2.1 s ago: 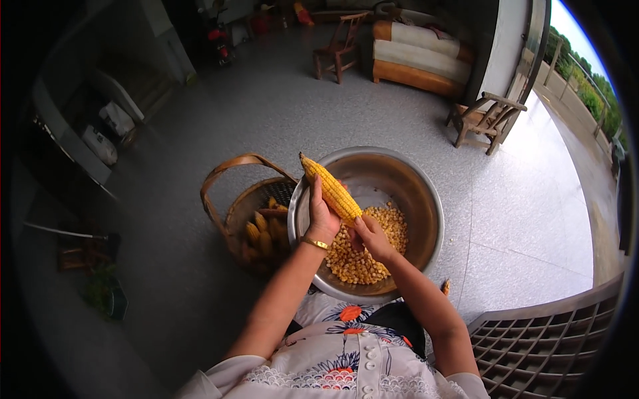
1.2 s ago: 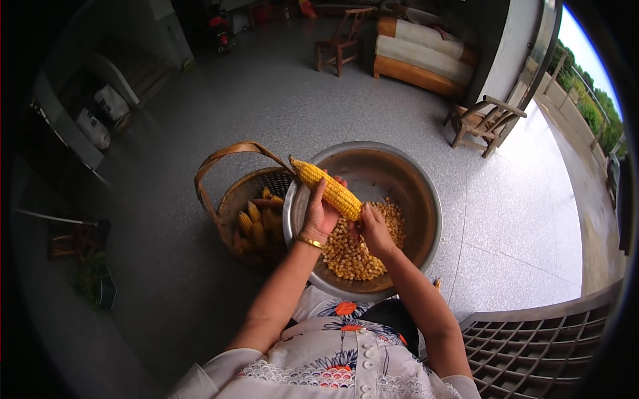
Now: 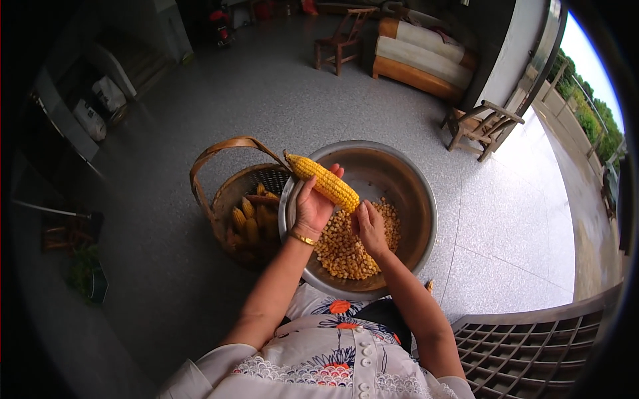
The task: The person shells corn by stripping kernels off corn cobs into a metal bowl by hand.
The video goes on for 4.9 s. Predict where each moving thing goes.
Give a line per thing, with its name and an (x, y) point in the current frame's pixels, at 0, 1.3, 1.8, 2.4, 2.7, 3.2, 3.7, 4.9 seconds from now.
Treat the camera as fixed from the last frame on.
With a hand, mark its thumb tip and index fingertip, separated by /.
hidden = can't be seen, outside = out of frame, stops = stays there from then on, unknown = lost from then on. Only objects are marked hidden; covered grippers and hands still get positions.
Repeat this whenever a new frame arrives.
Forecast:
left hand: (313, 176)/(323, 164) (332, 181)/(337, 172) (325, 180)/(331, 170) (322, 179)/(331, 171) (321, 177)/(329, 168) (314, 178)/(324, 170) (324, 182)/(327, 173) (335, 187)/(330, 171)
right hand: (361, 203)/(358, 217) (369, 201)/(359, 215) (364, 202)/(355, 224) (358, 213)/(351, 228) (356, 208)/(350, 226) (350, 211)/(346, 225) (360, 201)/(352, 217) (362, 201)/(353, 214)

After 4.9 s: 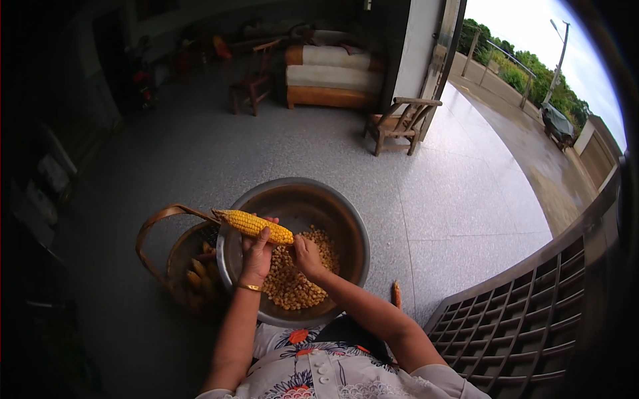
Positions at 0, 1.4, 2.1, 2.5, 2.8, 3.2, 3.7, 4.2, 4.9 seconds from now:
left hand: (262, 230)/(255, 216) (270, 229)/(262, 217) (269, 229)/(261, 217) (273, 230)/(266, 218) (273, 230)/(265, 219) (274, 229)/(266, 218) (277, 231)/(274, 221) (271, 231)/(266, 219) (270, 232)/(264, 220)

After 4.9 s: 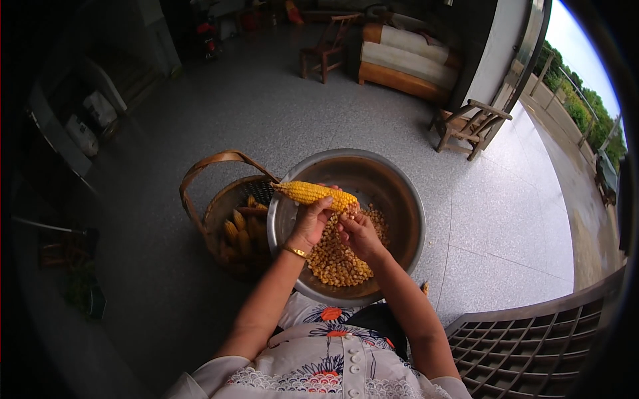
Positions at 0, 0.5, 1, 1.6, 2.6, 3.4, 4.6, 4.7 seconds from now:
right hand: (347, 213)/(342, 221) (351, 209)/(341, 219) (357, 205)/(343, 210) stops

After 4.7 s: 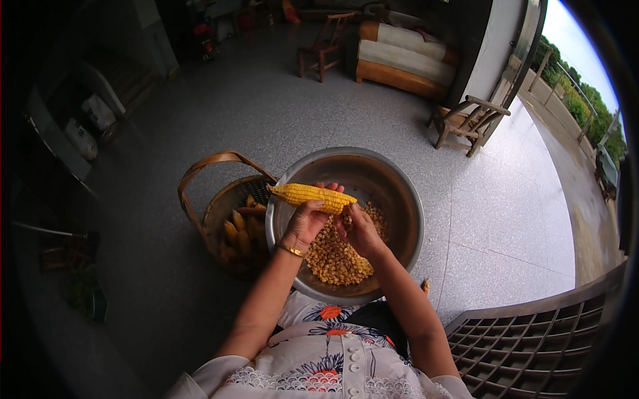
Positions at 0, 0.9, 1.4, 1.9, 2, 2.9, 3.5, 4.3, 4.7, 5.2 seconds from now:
left hand: (321, 202)/(323, 185) (325, 207)/(325, 187) (327, 209)/(330, 186) (316, 194)/(318, 185) (315, 194)/(318, 185) (320, 198)/(321, 186) (323, 197)/(321, 185) (325, 204)/(325, 186) (323, 203)/(321, 184) (331, 212)/(330, 189)
right hand: (356, 204)/(341, 211) (353, 205)/(344, 208) (361, 200)/(341, 209) (357, 203)/(339, 211) (357, 203)/(339, 210) (357, 201)/(345, 207) (355, 203)/(347, 209) (368, 197)/(350, 208) (363, 202)/(354, 206) (366, 200)/(359, 209)

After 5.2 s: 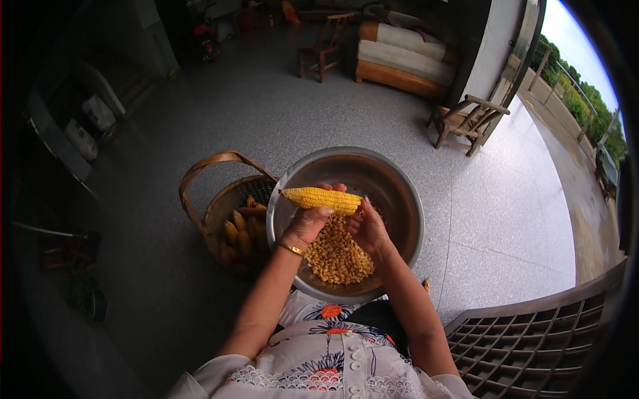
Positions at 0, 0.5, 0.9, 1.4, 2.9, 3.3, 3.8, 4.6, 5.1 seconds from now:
left hand: (331, 211)/(330, 189) (328, 210)/(327, 187) (324, 208)/(321, 185) (324, 211)/(324, 186) (322, 196)/(321, 184) (322, 195)/(320, 184) (320, 195)/(320, 184) (323, 200)/(320, 183) (323, 200)/(322, 184)
right hand: (366, 199)/(359, 209) (366, 199)/(360, 205) (359, 203)/(356, 205) (359, 205)/(355, 204) (361, 202)/(351, 195) (354, 204)/(351, 202) (354, 204)/(349, 200) (362, 201)/(353, 203) (366, 198)/(353, 197)

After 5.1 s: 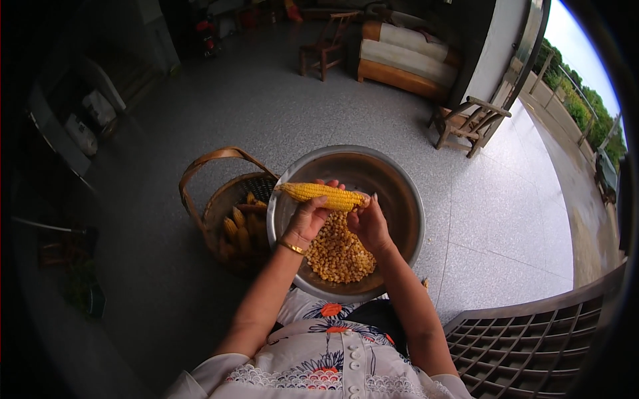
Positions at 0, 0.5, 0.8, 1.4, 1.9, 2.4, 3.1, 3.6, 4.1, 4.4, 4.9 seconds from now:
right hand: (367, 197)/(354, 196) (361, 200)/(351, 194) (365, 198)/(352, 198) (356, 202)/(352, 200) (357, 199)/(346, 209) (362, 198)/(349, 213) (361, 201)/(352, 214) (366, 198)/(354, 213) (361, 199)/(351, 211) (360, 201)/(354, 215) (361, 199)/(357, 216)

